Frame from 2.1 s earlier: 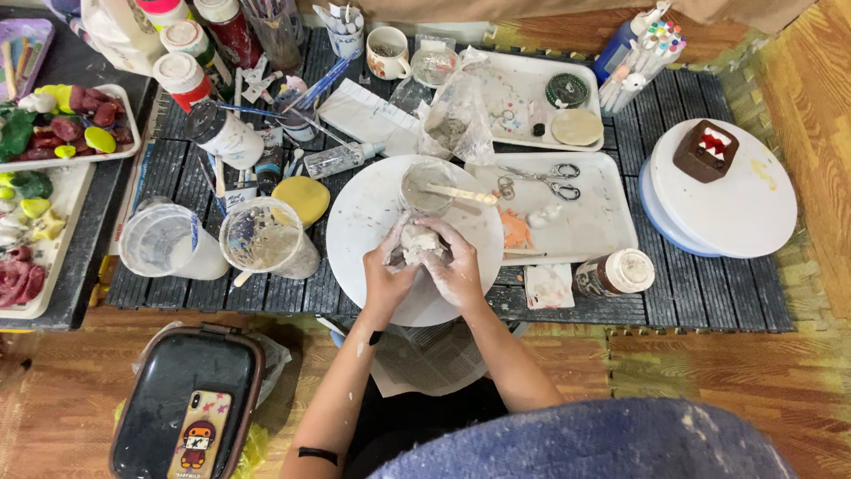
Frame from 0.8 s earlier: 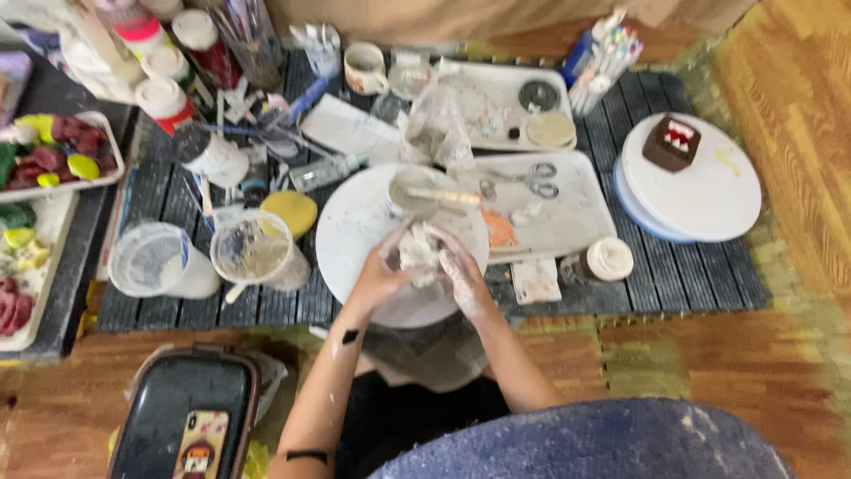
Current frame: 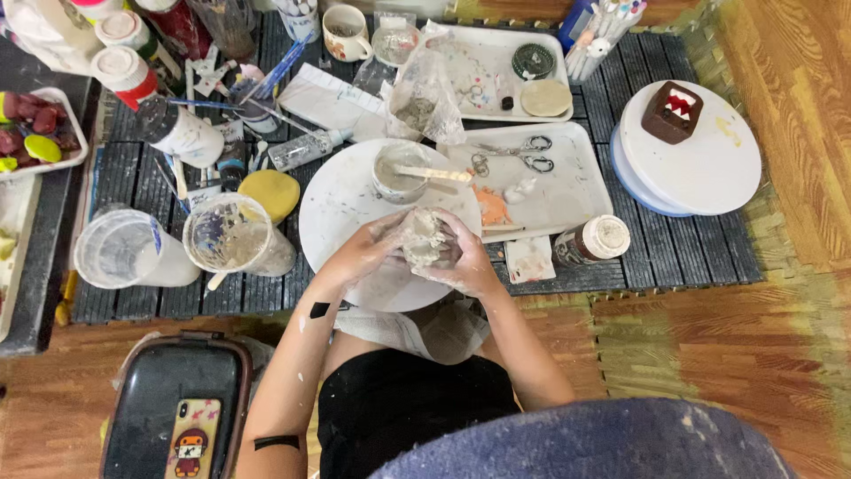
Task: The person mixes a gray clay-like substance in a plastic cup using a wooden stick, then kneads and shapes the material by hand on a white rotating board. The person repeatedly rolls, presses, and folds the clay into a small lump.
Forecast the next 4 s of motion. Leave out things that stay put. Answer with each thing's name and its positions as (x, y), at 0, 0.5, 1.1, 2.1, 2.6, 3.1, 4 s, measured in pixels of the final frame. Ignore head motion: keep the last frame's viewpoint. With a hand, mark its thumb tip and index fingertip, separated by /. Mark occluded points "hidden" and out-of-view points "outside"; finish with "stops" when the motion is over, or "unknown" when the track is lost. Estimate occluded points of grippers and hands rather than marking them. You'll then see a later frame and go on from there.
left hand: (408, 231)/(415, 209) (413, 247)/(412, 212) (415, 250)/(410, 213) (423, 260)/(412, 229) (412, 254)/(410, 230) (397, 237)/(401, 211) (412, 246)/(401, 231)
right hand: (417, 269)/(429, 207) (419, 260)/(423, 221) (437, 237)/(434, 217) (424, 267)/(426, 228) (433, 252)/(427, 232) (447, 252)/(441, 216) (436, 244)/(429, 222)

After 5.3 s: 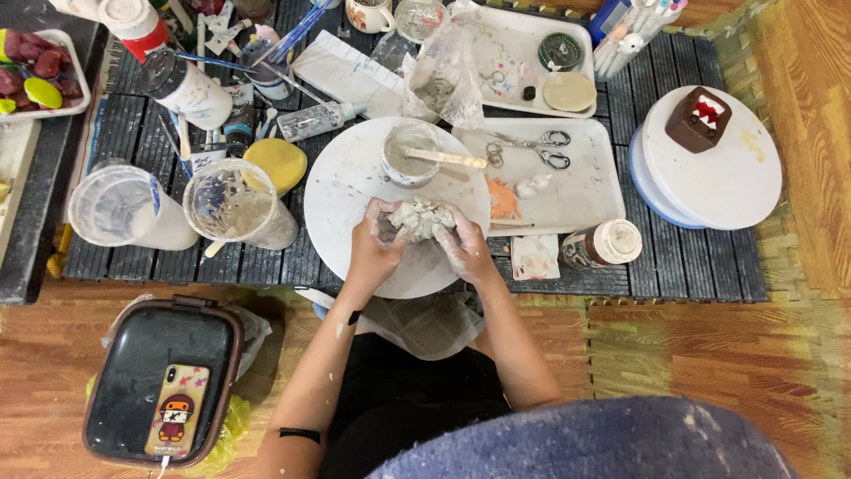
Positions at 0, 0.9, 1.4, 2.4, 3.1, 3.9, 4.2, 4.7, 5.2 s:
gray clay lump: (422, 220) (423, 222) (443, 216) (465, 221) (445, 228) (433, 234) stops
left hand: (409, 233)/(399, 210) (411, 222)/(397, 217) (420, 238)/(419, 203) (441, 259)/(449, 241) (442, 259)/(428, 218) (424, 246)/(415, 231) (418, 247)/(415, 230) (424, 259)/(424, 229) (428, 252)/(420, 235)
right hand: (437, 228)/(434, 206) (439, 233)/(431, 210) (451, 239)/(461, 191) (467, 216)/(461, 200) (457, 229)/(461, 194) (444, 235)/(435, 218) (441, 233)/(432, 214) (439, 251)/(434, 203) (444, 246)/(429, 193)

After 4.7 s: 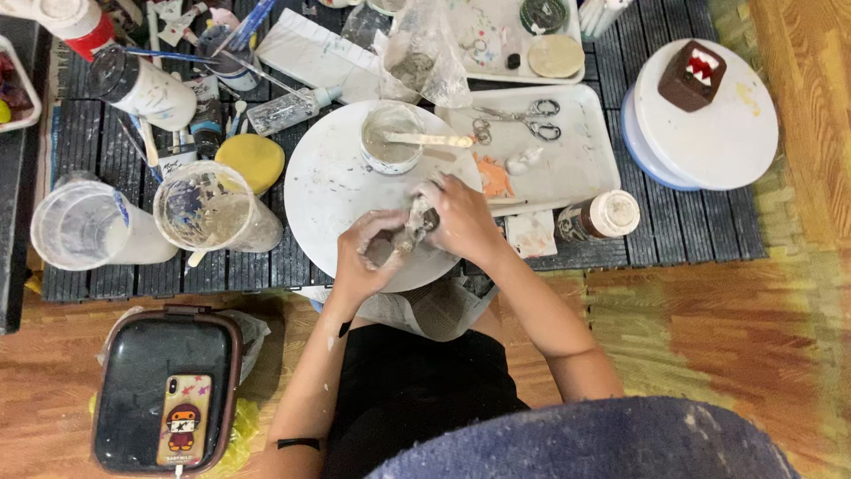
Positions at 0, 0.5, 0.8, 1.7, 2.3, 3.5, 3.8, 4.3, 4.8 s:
gray clay lump: (418, 221) (417, 224) (430, 222) (427, 224) (393, 220) (410, 224) (413, 226) (435, 216) (435, 214)
left hand: (410, 250)/(406, 219) (413, 242)/(403, 225) (403, 240)/(410, 227) (418, 259)/(407, 222) (348, 221)/(361, 221) (354, 217)/(358, 212) (348, 213)/(350, 206) (353, 217)/(353, 211) (356, 220)/(354, 215)
right hand: (426, 239)/(415, 190) (429, 234)/(408, 180) (428, 243)/(428, 193) (418, 236)/(420, 197) (392, 223)/(395, 213) (398, 232)/(405, 201) (403, 228)/(405, 212) (425, 234)/(433, 202) (440, 226)/(460, 204)

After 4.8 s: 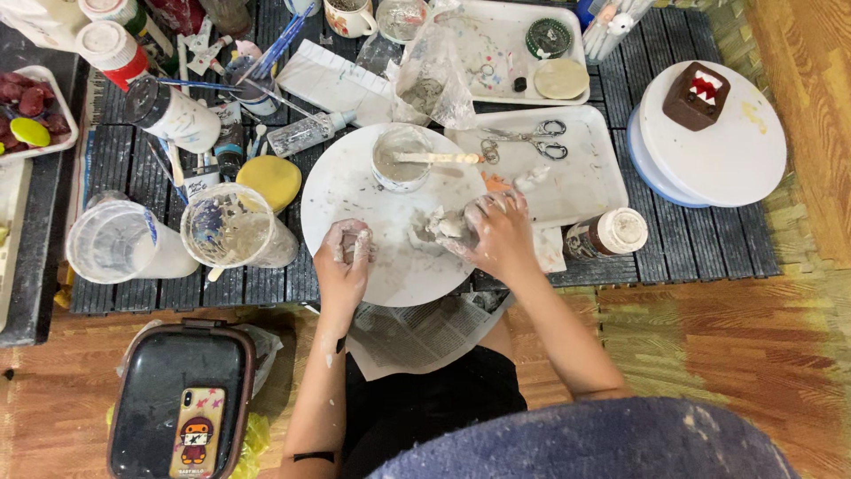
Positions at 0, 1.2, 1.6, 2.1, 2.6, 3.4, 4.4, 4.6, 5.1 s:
gray clay lump: (444, 228) (437, 234) (467, 217) (428, 212) (444, 220) (406, 224) (414, 229) stops
left hand: (367, 233)/(365, 228) (391, 247)/(378, 236) (402, 240)/(389, 224) (404, 248)/(383, 219) (394, 244)/(376, 220) (356, 256)/(362, 231) (341, 264)/(350, 240) (389, 252)/(374, 227) (396, 251)/(389, 218)
right hand: (449, 239)/(469, 217) (422, 238)/(429, 211) (471, 233)/(496, 196) (418, 221)/(423, 197) (427, 210)/(437, 209) (394, 250)/(390, 222) (411, 225)/(418, 209) (421, 249)/(424, 207) (422, 243)/(418, 215)

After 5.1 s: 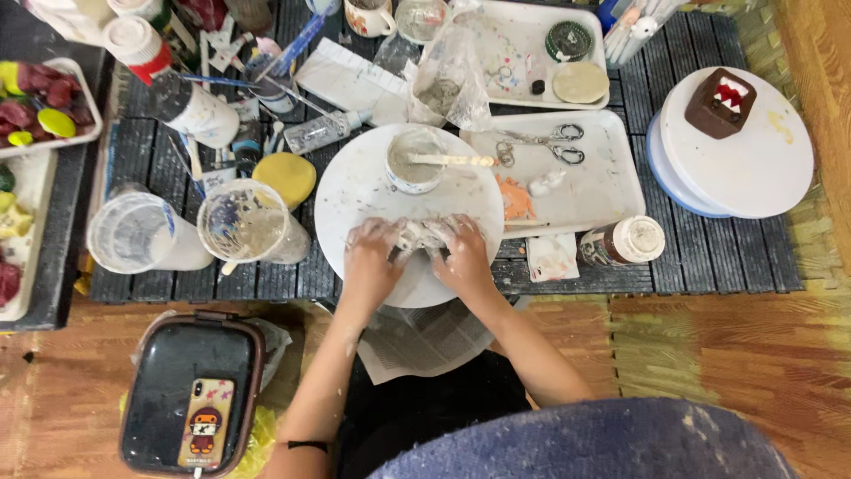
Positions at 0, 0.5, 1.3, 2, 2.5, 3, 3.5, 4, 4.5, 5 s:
gray clay lump: (422, 237) (423, 244) (441, 247) (439, 249) (433, 224) (419, 229) (428, 234) (455, 236) (453, 232) (429, 241)
left hand: (409, 256)/(402, 223) (425, 279)/(405, 233) (363, 266)/(362, 231) (367, 266)/(370, 233) (378, 265)/(383, 235) (358, 267)/(360, 231) (377, 260)/(368, 228) (465, 245)/(458, 216) (465, 257)/(448, 216) (406, 288)/(376, 223)
right hand: (434, 249)/(431, 221) (431, 258)/(440, 209) (445, 235)/(457, 224) (438, 268)/(429, 239) (415, 226)/(429, 201) (409, 236)/(415, 216) (418, 254)/(440, 214) (537, 210)/(528, 193) (517, 202)/(506, 197) (481, 234)/(478, 225)

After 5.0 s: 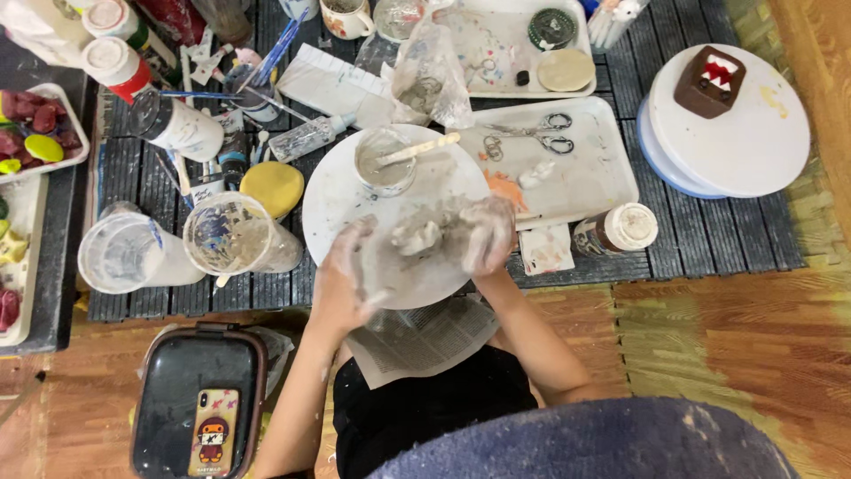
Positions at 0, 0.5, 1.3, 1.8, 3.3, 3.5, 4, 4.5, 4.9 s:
gray clay lump: (418, 238) (406, 239) (408, 234) (414, 226) (470, 209) (468, 201) (459, 190) (468, 204) (452, 194)
left hand: (397, 286)/(362, 222) (361, 268)/(340, 230) (382, 283)/(354, 249) (394, 285)/(368, 256) (386, 286)/(366, 258) (387, 287)/(366, 260) (389, 285)/(372, 258) (382, 287)/(367, 257) (382, 286)/(365, 258)
right hand: (470, 228)/(467, 219) (384, 249)/(395, 228) (419, 252)/(420, 216) (412, 248)/(403, 216) (473, 209)/(474, 212) (494, 179)/(497, 175) (459, 188)/(457, 161) (459, 210)/(481, 169) (437, 194)/(452, 173)

